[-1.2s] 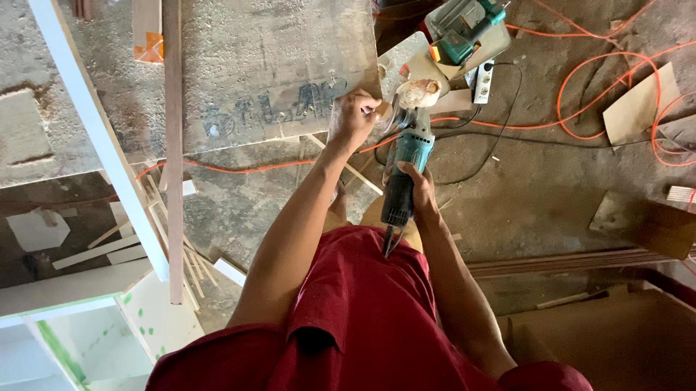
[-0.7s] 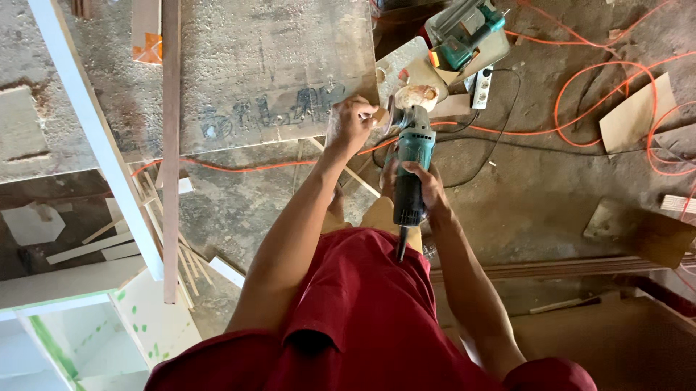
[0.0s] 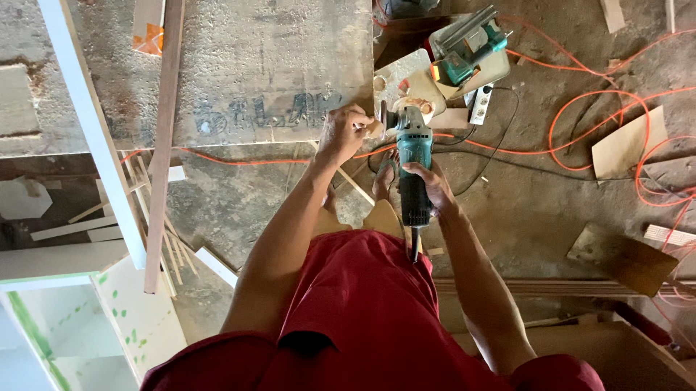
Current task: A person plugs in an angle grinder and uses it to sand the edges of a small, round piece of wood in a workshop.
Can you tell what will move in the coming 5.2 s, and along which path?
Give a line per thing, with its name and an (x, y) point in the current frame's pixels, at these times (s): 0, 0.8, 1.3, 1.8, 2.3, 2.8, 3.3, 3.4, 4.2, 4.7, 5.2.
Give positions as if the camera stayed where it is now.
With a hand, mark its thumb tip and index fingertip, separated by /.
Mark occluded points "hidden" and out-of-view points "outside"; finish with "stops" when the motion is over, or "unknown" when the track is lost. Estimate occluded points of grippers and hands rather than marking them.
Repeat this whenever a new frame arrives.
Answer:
teal and black angle grinder: (414, 165) (440, 171) (426, 175) (409, 179) (403, 183) (403, 180) (409, 172) (410, 171) (413, 173) (402, 181) (406, 174)
right hand: (399, 171)/(404, 162) (428, 174)/(429, 171) (414, 178)/(417, 172) (394, 179)/(400, 171) (387, 182)/(395, 176) (387, 182)/(394, 175) (395, 176)/(398, 168) (395, 176)/(400, 168) (397, 177)/(403, 171) (386, 182)/(392, 175) (392, 175)/(399, 170)

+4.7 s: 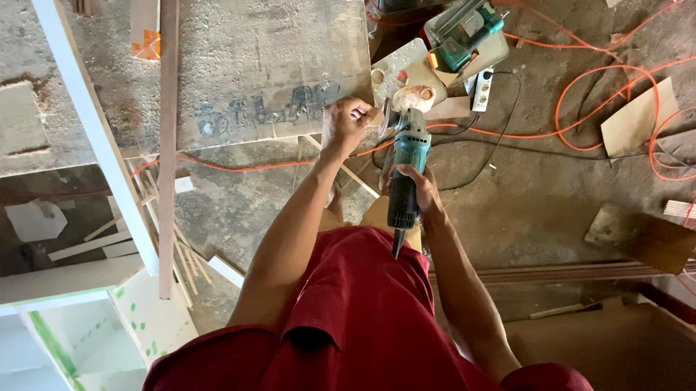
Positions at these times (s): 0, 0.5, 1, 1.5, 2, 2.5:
teal and black angle grinder: (408, 166) (411, 160) (419, 149) (457, 147) (514, 191) (468, 247)
small round wood piece: (374, 116) (375, 115) (375, 114) (375, 115) (336, 99) (347, 128)
left hand: (374, 115)/(373, 110) (371, 115)/(372, 109) (370, 115)/(373, 111) (369, 123)/(378, 112) (340, 108)/(332, 90) (448, 281)/(436, 255)
right hand: (392, 168)/(397, 162) (397, 161)/(404, 157) (405, 153)/(410, 146) (444, 149)/(440, 149) (507, 185)/(500, 181) (464, 247)/(472, 236)

